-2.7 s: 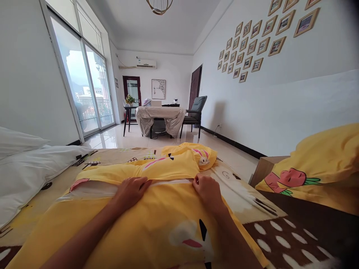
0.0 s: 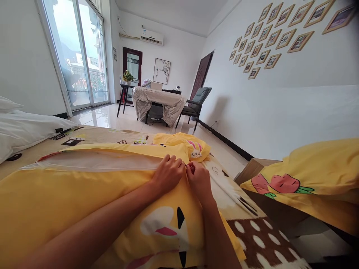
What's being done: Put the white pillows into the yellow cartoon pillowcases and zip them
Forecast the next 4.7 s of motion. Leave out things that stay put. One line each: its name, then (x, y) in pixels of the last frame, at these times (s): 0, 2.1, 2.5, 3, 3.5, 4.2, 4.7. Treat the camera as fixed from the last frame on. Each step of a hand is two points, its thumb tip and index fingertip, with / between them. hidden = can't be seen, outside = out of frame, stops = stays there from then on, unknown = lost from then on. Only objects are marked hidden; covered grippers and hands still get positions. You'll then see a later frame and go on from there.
pillow in yellow cartoon pillowcase: (109, 191) (105, 191) (108, 195) (112, 193) (114, 196) (119, 196) (116, 194)
left hand: (181, 167)/(180, 168) (175, 169)/(176, 172) (180, 168)/(179, 171) (182, 168)/(182, 166) (185, 165)/(183, 169) (188, 159)/(187, 164) (185, 162)/(183, 166)
right hand: (188, 166)/(187, 169) (181, 169)/(178, 166) (183, 169)/(179, 174) (186, 164)/(182, 167) (192, 164)/(190, 173) (197, 162)/(193, 166) (195, 162)/(192, 167)

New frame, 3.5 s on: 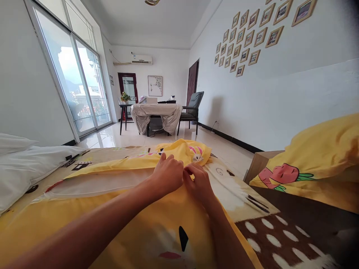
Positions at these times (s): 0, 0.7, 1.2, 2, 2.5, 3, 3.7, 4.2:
pillow in yellow cartoon pillowcase: (118, 209) (122, 208) (120, 207) (122, 204) (120, 209) (121, 215) (117, 225) (130, 226)
left hand: (179, 171)/(178, 175) (181, 165)/(181, 170) (179, 168)/(179, 173) (174, 168)/(174, 172) (175, 176)/(175, 181) (166, 188)/(170, 193) (152, 201)/(153, 211) (135, 201)/(138, 208)
right hand: (185, 170)/(185, 178) (189, 167)/(186, 171) (189, 167)/(187, 172) (186, 169)/(185, 172) (181, 173)/(175, 170) (178, 171)/(177, 178) (161, 200)/(154, 198) (172, 195)/(168, 204)

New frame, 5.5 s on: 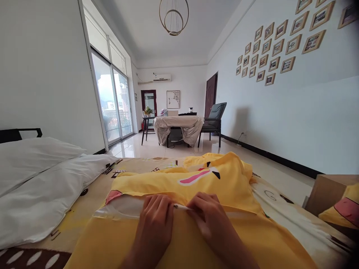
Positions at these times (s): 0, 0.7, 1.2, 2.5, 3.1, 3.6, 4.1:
pillow in yellow cartoon pillowcase: (181, 224) (177, 216) (176, 210) (189, 205) (189, 206) (189, 206) (192, 208)
left hand: (171, 205)/(174, 212) (152, 177)/(154, 183) (142, 189)/(146, 190) (125, 197)/(127, 203) (120, 200)/(120, 207) (134, 199)/(135, 205) (134, 231)/(146, 228)
right hand: (192, 207)/(190, 215) (199, 179)/(197, 183) (207, 189)/(203, 190) (156, 201)/(149, 203) (154, 202)/(148, 205) (156, 205)/(147, 207) (167, 197)/(162, 198)

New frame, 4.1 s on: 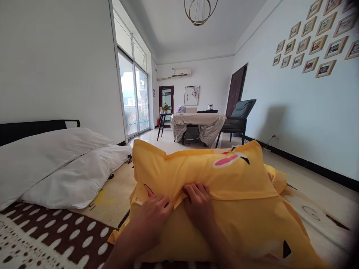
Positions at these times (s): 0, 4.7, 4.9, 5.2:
pillow in yellow cartoon pillowcase: (216, 208) (198, 237) (202, 237) (200, 232)
right hand: (189, 193)/(183, 193) outside (311, 219)/(311, 223) (194, 173)/(196, 171)

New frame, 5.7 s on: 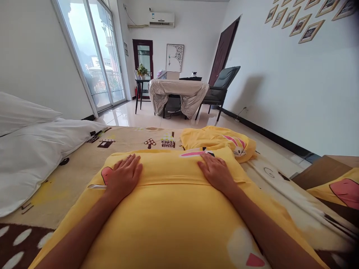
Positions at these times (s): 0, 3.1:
pillow in yellow cartoon pillowcase: (171, 213) outside
left hand: (140, 164)/(140, 156) (81, 207)/(65, 215)
right hand: (199, 162)/(199, 155) (311, 251)/(286, 229)

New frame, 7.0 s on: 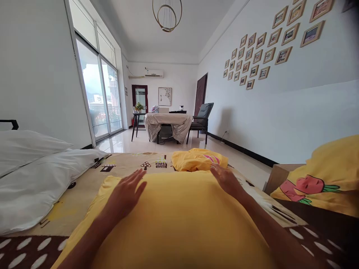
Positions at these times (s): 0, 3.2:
pillow in yellow cartoon pillowcase: (171, 220) outside
left hand: (141, 186)/(142, 175) (159, 193)/(159, 186)

